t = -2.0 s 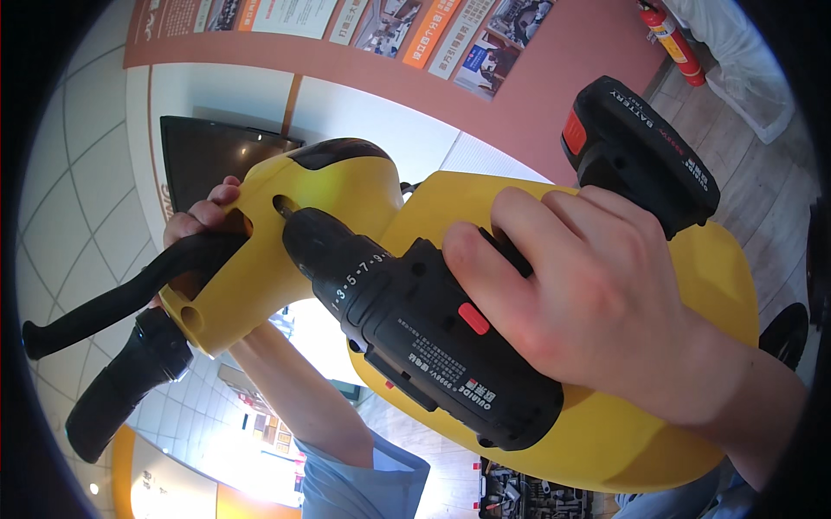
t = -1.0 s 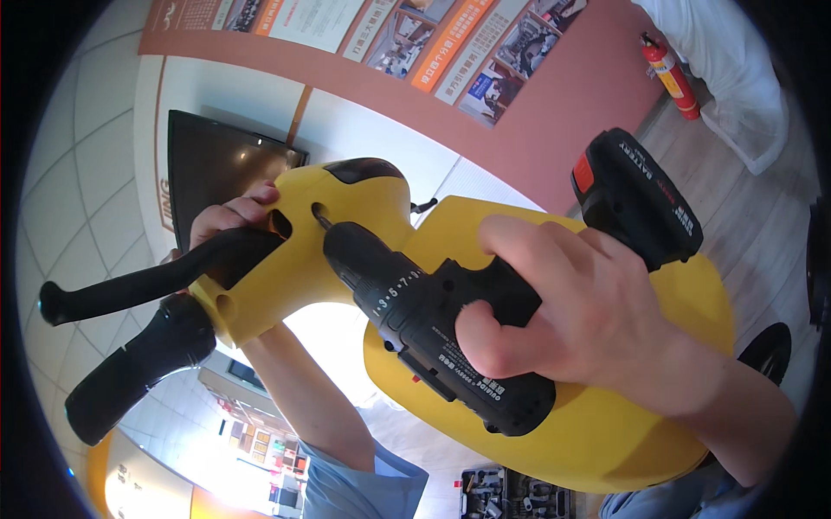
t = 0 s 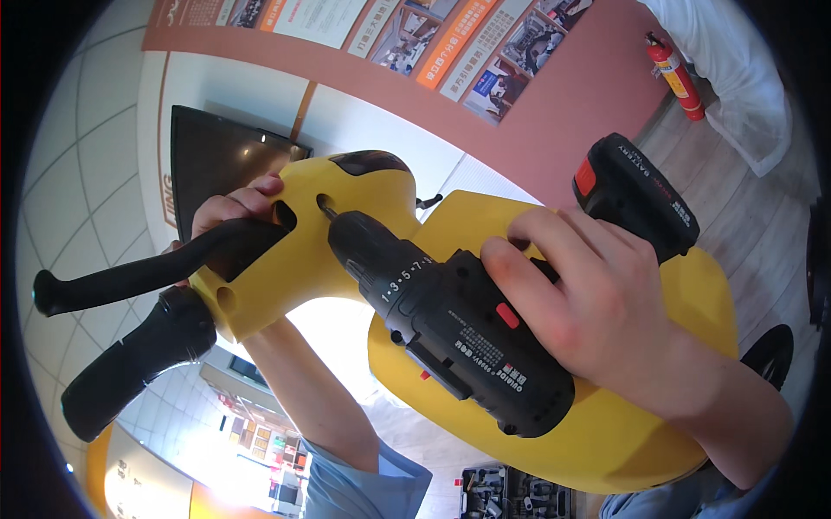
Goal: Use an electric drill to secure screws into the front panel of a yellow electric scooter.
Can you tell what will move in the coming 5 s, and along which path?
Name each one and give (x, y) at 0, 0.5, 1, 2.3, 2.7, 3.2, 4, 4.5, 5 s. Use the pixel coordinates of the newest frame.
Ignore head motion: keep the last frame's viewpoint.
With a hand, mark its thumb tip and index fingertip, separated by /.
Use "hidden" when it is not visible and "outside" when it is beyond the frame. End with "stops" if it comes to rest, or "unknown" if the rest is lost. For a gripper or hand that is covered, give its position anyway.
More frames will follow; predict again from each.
black cordless drill: (491, 318) (487, 322) (486, 324) outside hidden outside outside outside outside
metal screwdriver bit: (328, 211) (328, 211) (329, 216) (566, 353) outside outside outside (437, 511) (449, 511)
left hand: (172, 254)/(239, 222) (196, 279)/(236, 229) (179, 289)/(231, 231) (231, 244)/(244, 231) outside outside outside outside outside
right hand: (517, 287)/(512, 251) (514, 299)/(512, 259) (509, 300)/(508, 266) (703, 506)/(712, 487) unknown

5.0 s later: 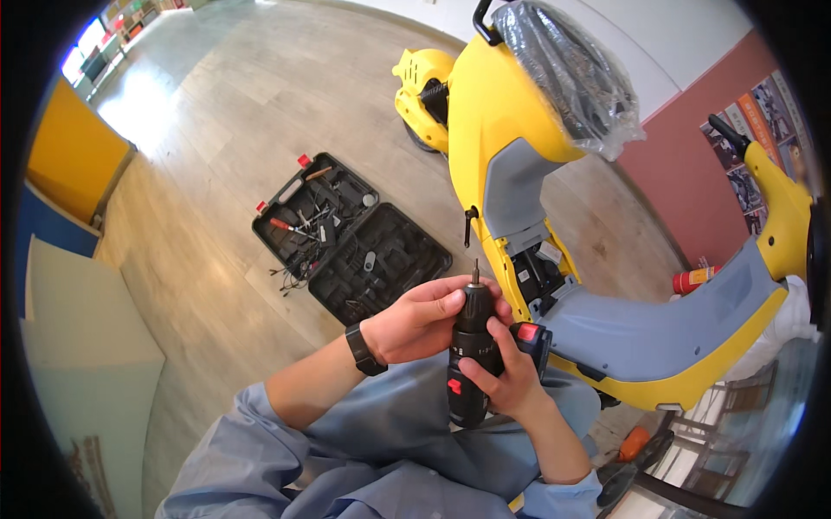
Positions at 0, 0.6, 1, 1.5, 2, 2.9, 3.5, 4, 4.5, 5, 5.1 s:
black cordless drill: (476, 357) (467, 354) (461, 374) (500, 456) (476, 473) (452, 465) (447, 461) (443, 460) (433, 459) (452, 441) (464, 433)
metal screwdriver bit: (475, 270) (469, 263) (459, 272) (568, 453) (557, 434) (492, 425) (492, 427) (497, 409) (461, 406) hidden hidden
left hand: (463, 289)/(500, 289) (481, 315)/(489, 292) (470, 344)/(473, 323) (506, 475)/(517, 451) (498, 475)/(505, 460) (455, 475)/(469, 458) (455, 467)/(468, 452) (449, 467)/(461, 454) (414, 454)/(432, 436) (455, 459)/(466, 435) (466, 453)/(472, 428)
right hand: (468, 370)/(458, 364) (467, 362)/(451, 359) (478, 429)/(495, 380) (487, 465)/(534, 438) (531, 442)/(557, 365) (462, 471)/(464, 396) (460, 465)/(457, 401) (503, 391)/(532, 391) (474, 401)/(480, 392) (467, 489)/(466, 452) (469, 489)/(470, 456)

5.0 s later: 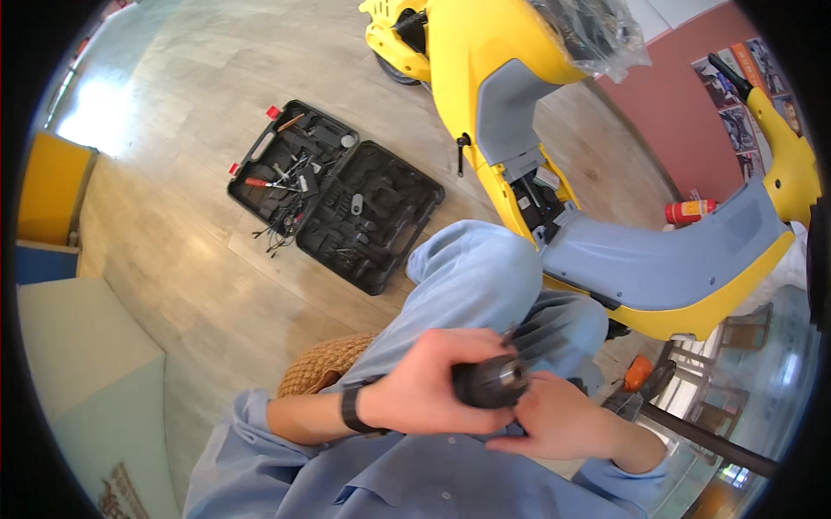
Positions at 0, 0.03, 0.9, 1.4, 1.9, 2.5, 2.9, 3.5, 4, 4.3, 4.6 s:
black cordless drill: (487, 392) (498, 381) (600, 428) (607, 432) (575, 408) (548, 366) (534, 351) stops
metal screwdriver bit: hidden hidden hidden hidden hidden (410, 255) (510, 358) (528, 431) (497, 362) (492, 343) hidden
metal screwdriver bit: hidden hidden hidden hidden hidden (452, 271) (560, 380) (572, 423) (562, 375) (557, 357) (369, 228)
left hand: (501, 415)/(508, 386) (511, 406)/(513, 377) (340, 261)/(343, 256) (339, 268)/(337, 266) (335, 269)/(332, 270) (448, 257)/(448, 243) (539, 356)/(561, 351) (565, 396)/(571, 392) (525, 354)/(571, 355) (519, 334)/(552, 333) (379, 232)/(374, 226)
right hand: (505, 441)/(499, 401) (506, 441)/(502, 404) (577, 439)/(610, 416) (578, 443)/(608, 419) (558, 419)/(583, 395) (544, 389)/(583, 340) (535, 380)/(570, 328) stops

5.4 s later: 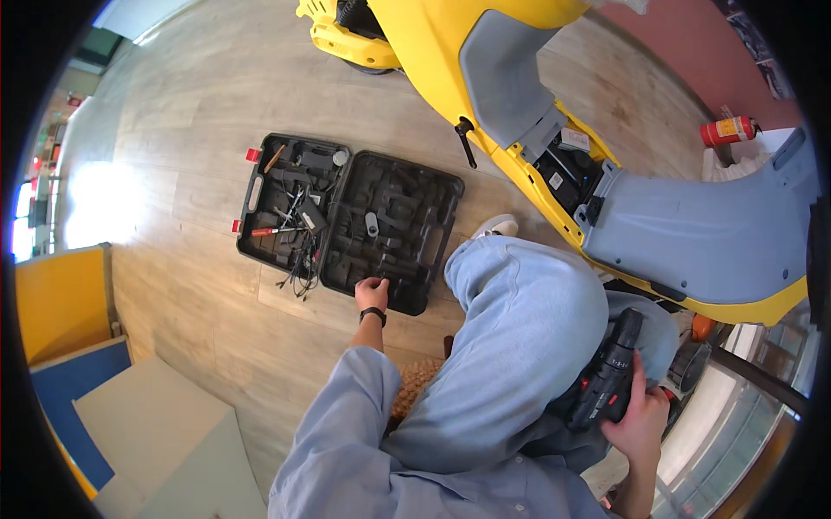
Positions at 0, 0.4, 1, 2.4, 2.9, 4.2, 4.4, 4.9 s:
black cordless drill: (610, 379) (611, 378) (588, 466) (613, 462) (623, 451) (626, 475) stops
metal screwdriver bit: (370, 261) (366, 259) (652, 448) (604, 437) (643, 406) (601, 482) (590, 489) (596, 489)
left hand: (383, 280)/(378, 281) (367, 259)/(366, 261) (645, 457)/(668, 421) outside/(667, 464) (650, 513)/(660, 469) outside/(662, 482) outside/(667, 484) outside/(656, 495)
right hand: (610, 415)/(640, 350) (610, 411)/(643, 353) (576, 464)/(626, 438) (625, 437)/(651, 438) (628, 435)/(644, 438) (628, 439)/(658, 470) stops

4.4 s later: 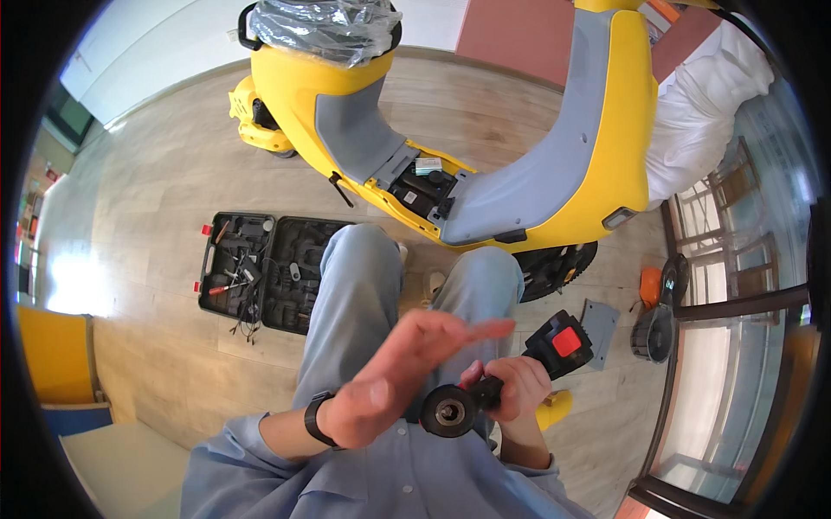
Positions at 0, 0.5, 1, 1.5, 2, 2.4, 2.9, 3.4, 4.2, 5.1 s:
black cordless drill: (483, 394) (483, 394) (478, 405) (475, 401) (468, 391) (464, 391) (472, 389) (481, 391) (483, 414) (588, 379)
metal screwdriver bit: (448, 411) (455, 411) (461, 425) (453, 421) (435, 401) (433, 400) (475, 370) (495, 366) (466, 319) (679, 203)
left hand: (384, 384)/(464, 341) (330, 411)/(447, 351) (351, 471)/(463, 379) (316, 423)/(439, 373) (416, 475)/(424, 357) (434, 433)/(430, 345) (403, 335)/(389, 281) (400, 314)/(390, 289) (497, 410)/(505, 391) (601, 402)/(603, 350)
right hand: (486, 363)/(506, 371) (485, 364)/(506, 368) (483, 361)/(494, 362) (478, 361)/(498, 367) (477, 358)/(489, 367) (469, 358)/(495, 367) (473, 361)/(512, 360) (478, 364)/(514, 348) (479, 393)/(489, 374) (558, 395)/(570, 358)

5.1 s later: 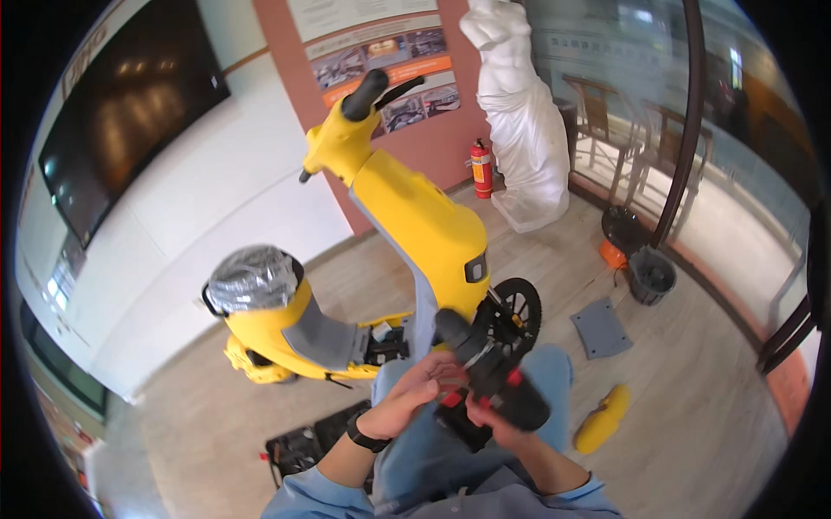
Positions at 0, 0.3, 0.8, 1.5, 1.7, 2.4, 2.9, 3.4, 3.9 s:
black cordless drill: (491, 379) (495, 272) (402, 188) (391, 183) stops
metal screwdriver bit: (454, 242) (465, 189) (402, 126) (392, 127) (390, 124) (390, 120) (391, 122) (385, 120) (384, 123)
left hand: (437, 384)/(460, 359) (366, 254)/(365, 246) (321, 144)/(316, 106) (318, 143)/(313, 104) (318, 141)/(313, 104) (318, 144)/(317, 109) (316, 148)/(315, 115) (314, 145)/(312, 112) (325, 186)/(321, 186)
right hand: (472, 402)/(465, 377) (489, 279)/(470, 265) (405, 186)/(389, 178) (391, 184)/(373, 173) (390, 185)/(372, 173) (389, 178)/(395, 191) (392, 178)/(395, 184) (393, 180)/(373, 171) (396, 170)/(376, 178)

